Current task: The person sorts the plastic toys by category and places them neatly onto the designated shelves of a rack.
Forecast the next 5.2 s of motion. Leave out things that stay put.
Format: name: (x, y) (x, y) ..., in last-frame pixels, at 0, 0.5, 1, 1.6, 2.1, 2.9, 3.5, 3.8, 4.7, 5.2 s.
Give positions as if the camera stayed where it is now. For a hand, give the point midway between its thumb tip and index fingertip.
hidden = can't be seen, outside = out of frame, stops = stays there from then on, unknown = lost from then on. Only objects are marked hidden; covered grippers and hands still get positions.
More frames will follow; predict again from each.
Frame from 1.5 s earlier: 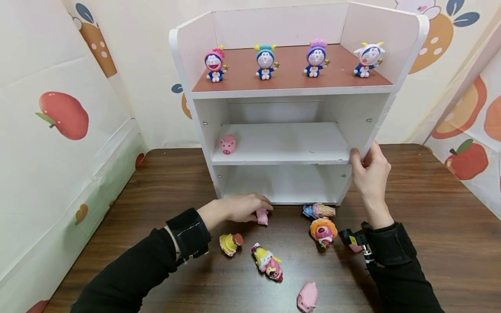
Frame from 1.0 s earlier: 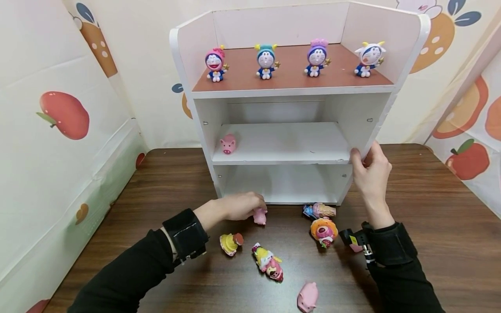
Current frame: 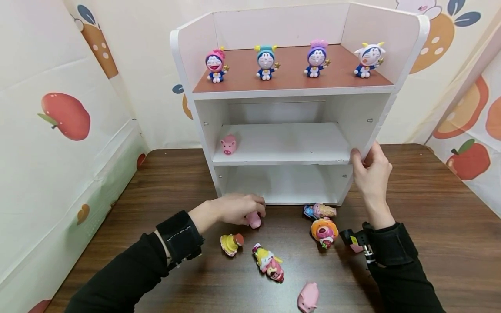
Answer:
pink toy pig: (254, 220) (255, 217) (250, 212) (247, 215) (248, 212) (265, 196) (270, 159) (268, 148) (266, 144) (265, 145)
left hand: (256, 223) (257, 222) (250, 219) (250, 221) (251, 216) (270, 197) (276, 160) (272, 152) (268, 146) (263, 138)

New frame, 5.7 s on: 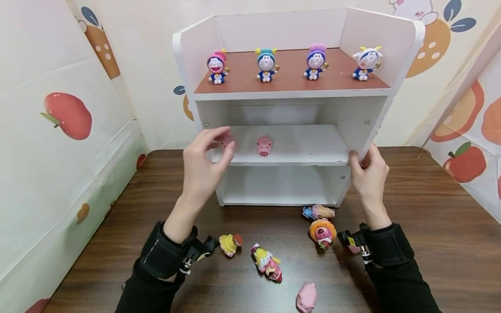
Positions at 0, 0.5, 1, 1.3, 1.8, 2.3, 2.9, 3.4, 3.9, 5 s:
left hand: (231, 136) (199, 143) (210, 147) stops
right hand: (359, 144) (359, 144) (359, 145) (359, 145) (358, 150) (362, 187) (350, 234) (357, 251) (353, 250) (351, 247)

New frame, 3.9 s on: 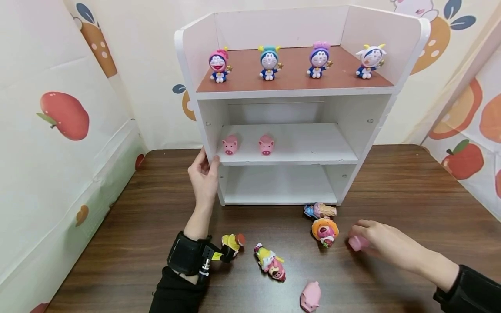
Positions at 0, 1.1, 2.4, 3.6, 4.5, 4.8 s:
pink toy pig: (358, 242) (354, 239) (352, 241) (336, 188) (308, 149) (305, 143)
right hand: (356, 248) (354, 246) (350, 245) (334, 194) (307, 153) (303, 146)

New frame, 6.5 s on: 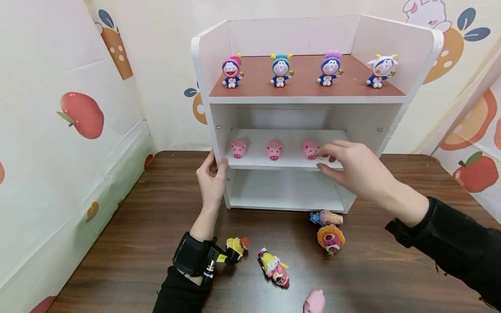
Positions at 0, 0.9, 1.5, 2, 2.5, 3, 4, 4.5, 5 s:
pink toy pig: (315, 303) (315, 303) (315, 303) (313, 307) (314, 301) (312, 279) (310, 278) (313, 275) (329, 245)
right hand: (320, 165) (313, 278) outside outside (314, 305) (313, 283) (305, 286) (312, 281) (329, 252)

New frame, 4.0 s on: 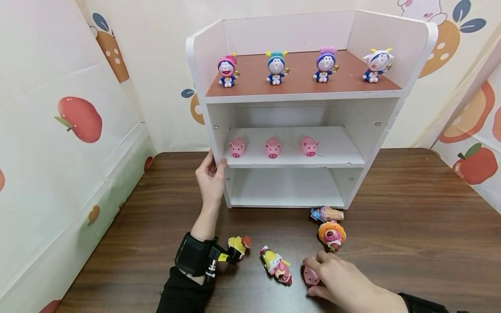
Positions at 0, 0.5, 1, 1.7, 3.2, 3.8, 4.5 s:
pink toy pig: (312, 275) (315, 272) (329, 241) (343, 175) (345, 146) stops
right hand: (307, 283) (314, 278) (330, 248) (342, 180) (347, 149) (344, 151) (332, 196)

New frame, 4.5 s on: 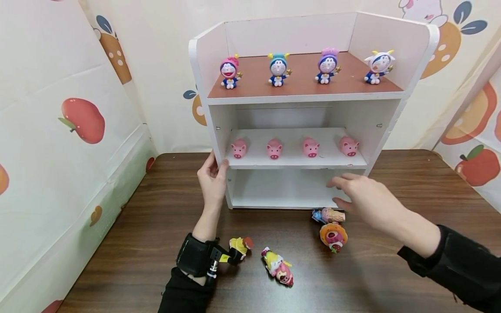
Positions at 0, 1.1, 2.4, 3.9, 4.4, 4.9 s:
blue Stitch ice-cream figurine: (328, 216) (325, 216) (321, 208) (332, 212) (333, 212) (329, 204)
right hand: (333, 197) (325, 214) (325, 210) (334, 211) (331, 215) (331, 205)

